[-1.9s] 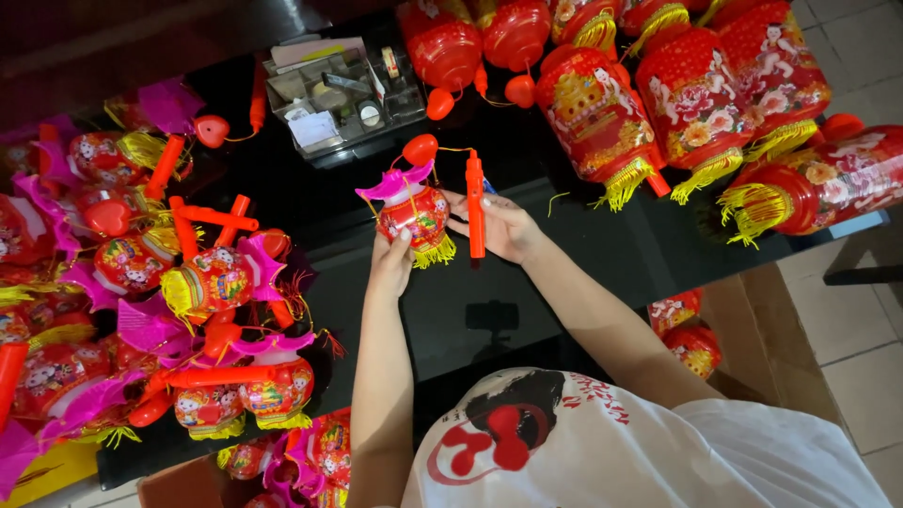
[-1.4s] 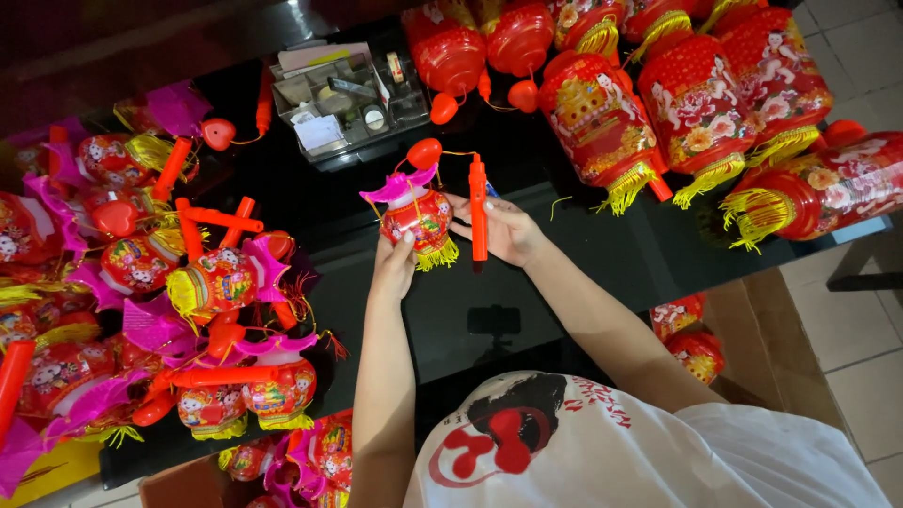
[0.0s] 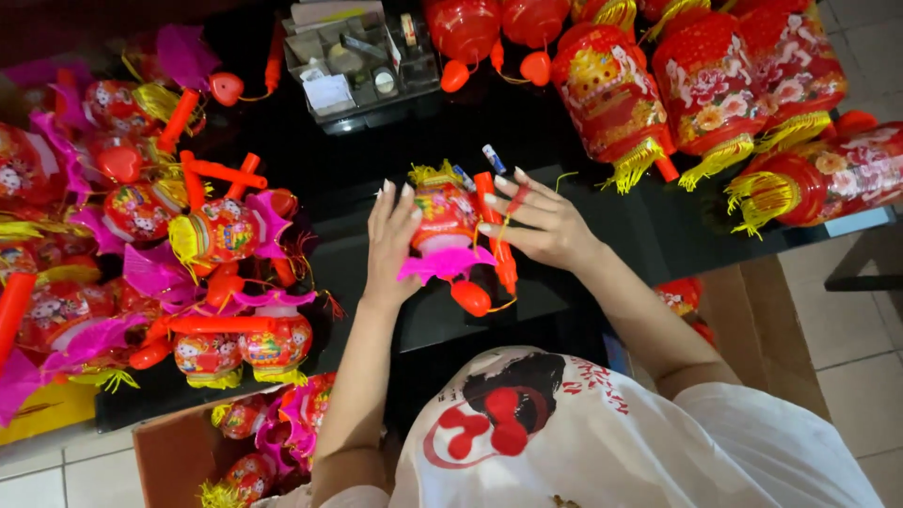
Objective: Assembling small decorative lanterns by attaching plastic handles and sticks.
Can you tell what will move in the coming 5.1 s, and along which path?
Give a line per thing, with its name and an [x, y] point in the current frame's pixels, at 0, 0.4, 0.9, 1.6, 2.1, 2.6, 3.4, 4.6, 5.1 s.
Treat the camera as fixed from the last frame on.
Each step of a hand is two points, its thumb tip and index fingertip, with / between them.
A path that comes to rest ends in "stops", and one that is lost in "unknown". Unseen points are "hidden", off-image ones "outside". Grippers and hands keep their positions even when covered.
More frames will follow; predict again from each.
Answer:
small red lantern with pink roof and red handle: [444, 226] [454, 245] [454, 247] [456, 244] [439, 266] [315, 392] [299, 481] [266, 438] [266, 438]
left hand: [425, 285]/[423, 209] [448, 293]/[444, 237] [449, 295]/[447, 240] [446, 253]/[438, 228] [437, 286]/[410, 251] [328, 424]/[273, 413] [338, 464]/outside unknown
right hand: [497, 228]/[484, 231] [508, 248]/[488, 243] [508, 242]/[487, 239] [492, 226]/[477, 219] [468, 249]/[462, 223] [324, 354]/[295, 334] [349, 457]/[316, 460] [391, 208]/[381, 195] [386, 208]/[376, 202]

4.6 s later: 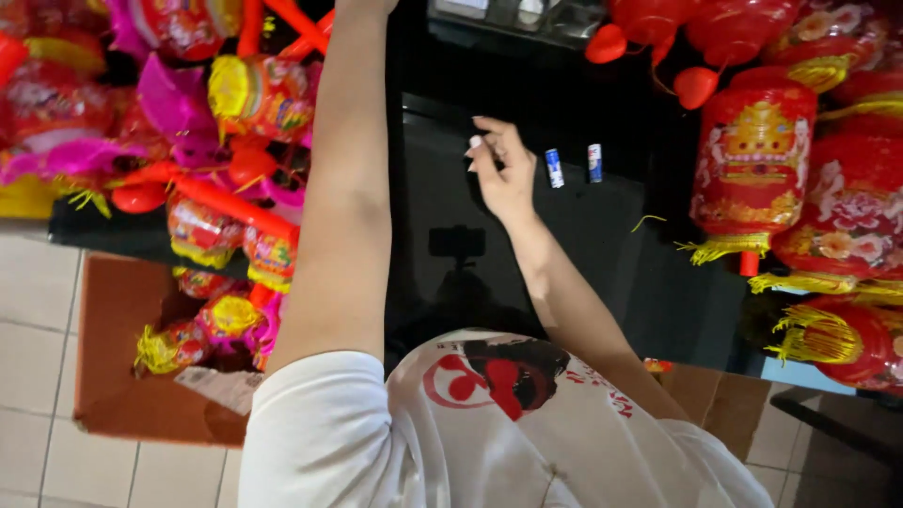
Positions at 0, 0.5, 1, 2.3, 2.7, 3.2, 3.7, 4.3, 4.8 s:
small red lantern with pink roof and red handle: hidden hidden hidden [539, 248] [535, 245] [533, 224] [522, 182] [554, 249] [565, 231]
right hand: [478, 140]/[476, 121] [471, 137]/[466, 125] [476, 128]/[475, 110] [575, 234]/[567, 241] [583, 235]/[578, 254] [618, 226]/[617, 204] [584, 241]/[598, 213] [654, 196]/[670, 163] [700, 170]/[734, 145]

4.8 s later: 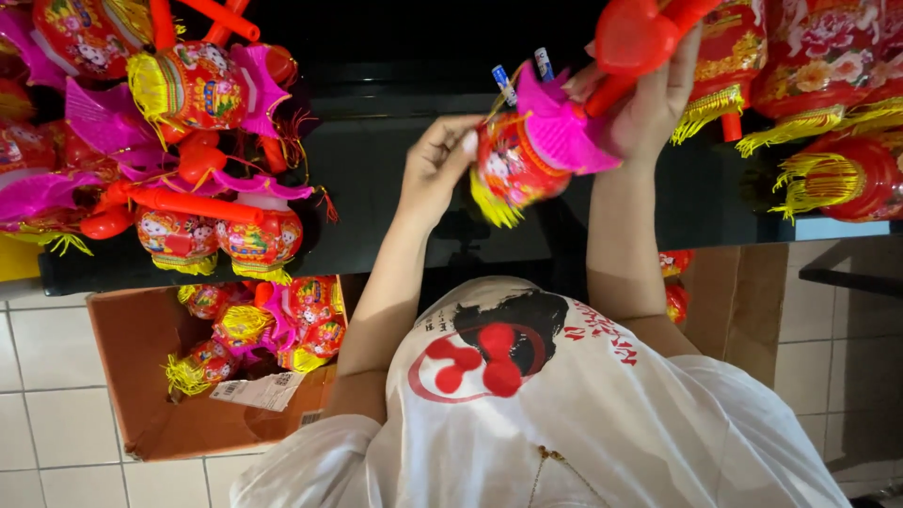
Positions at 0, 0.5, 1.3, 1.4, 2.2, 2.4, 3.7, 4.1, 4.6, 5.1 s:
small red lantern with pink roof and red handle: [528, 152] [531, 119] [504, 127] [511, 126] [509, 147] [508, 139] [509, 148] [516, 134] [503, 121] [489, 117]
left hand: [473, 146]/[482, 120] [528, 180]/[511, 123] [472, 177]/[483, 205] [443, 176]/[458, 192] [426, 205]/[515, 205] [438, 207]/[494, 208] [434, 195]/[481, 195] [369, 138]/[408, 125] [510, 177]/[464, 80] [460, 157]/[449, 94]
right hand: [648, 46]/[675, 6] [643, 24]/outside [541, 137]/[527, 55] [551, 137]/[531, 62] [550, 145]/[494, 84] [557, 133]/[507, 69] [558, 136]/[502, 78] [566, 119]/[523, 58] [542, 124]/[511, 74] [524, 124]/[506, 61]

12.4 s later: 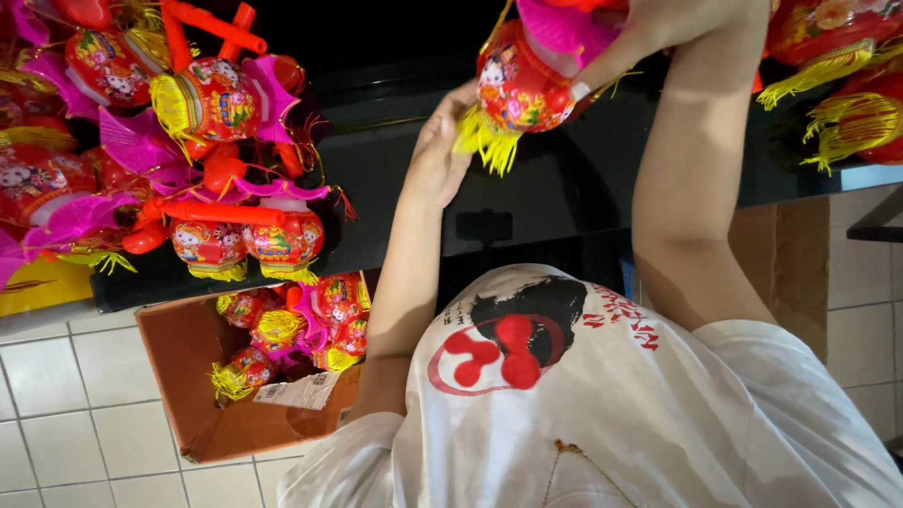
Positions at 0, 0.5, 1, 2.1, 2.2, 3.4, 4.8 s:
small red lantern with pink roof and red handle: [531, 78] [519, 112] [533, 127] [559, 72] [544, 72] [458, 73] [496, 74]
left hand: [449, 124]/[483, 91] [520, 143]/[525, 126] [430, 113]/[439, 67] [482, 158]/[401, 57] [460, 150]/[411, 43] [464, 117]/[454, 59] [470, 98]/[463, 47]

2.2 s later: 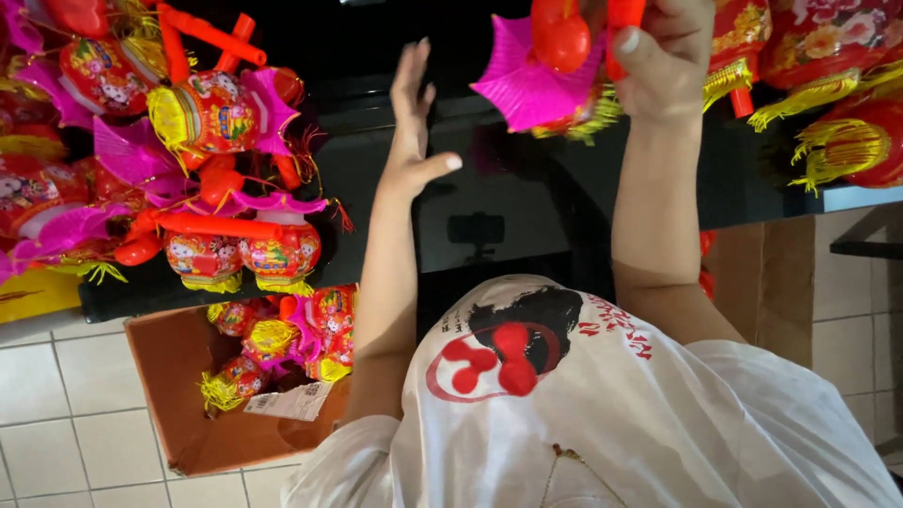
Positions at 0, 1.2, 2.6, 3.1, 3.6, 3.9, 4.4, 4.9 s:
small red lantern with pink roof and red handle: [545, 85] [457, 81] [495, 83] [529, 83] [506, 100] [520, 94] [518, 95] [505, 120]
left hand: [458, 159]/[411, 51] [462, 125]/[453, 67] [469, 107]/[462, 56] [463, 103]/[464, 96] [463, 107]/[458, 97] [459, 105]/[463, 96] [467, 108]/[461, 102] [434, 92]/[445, 52]

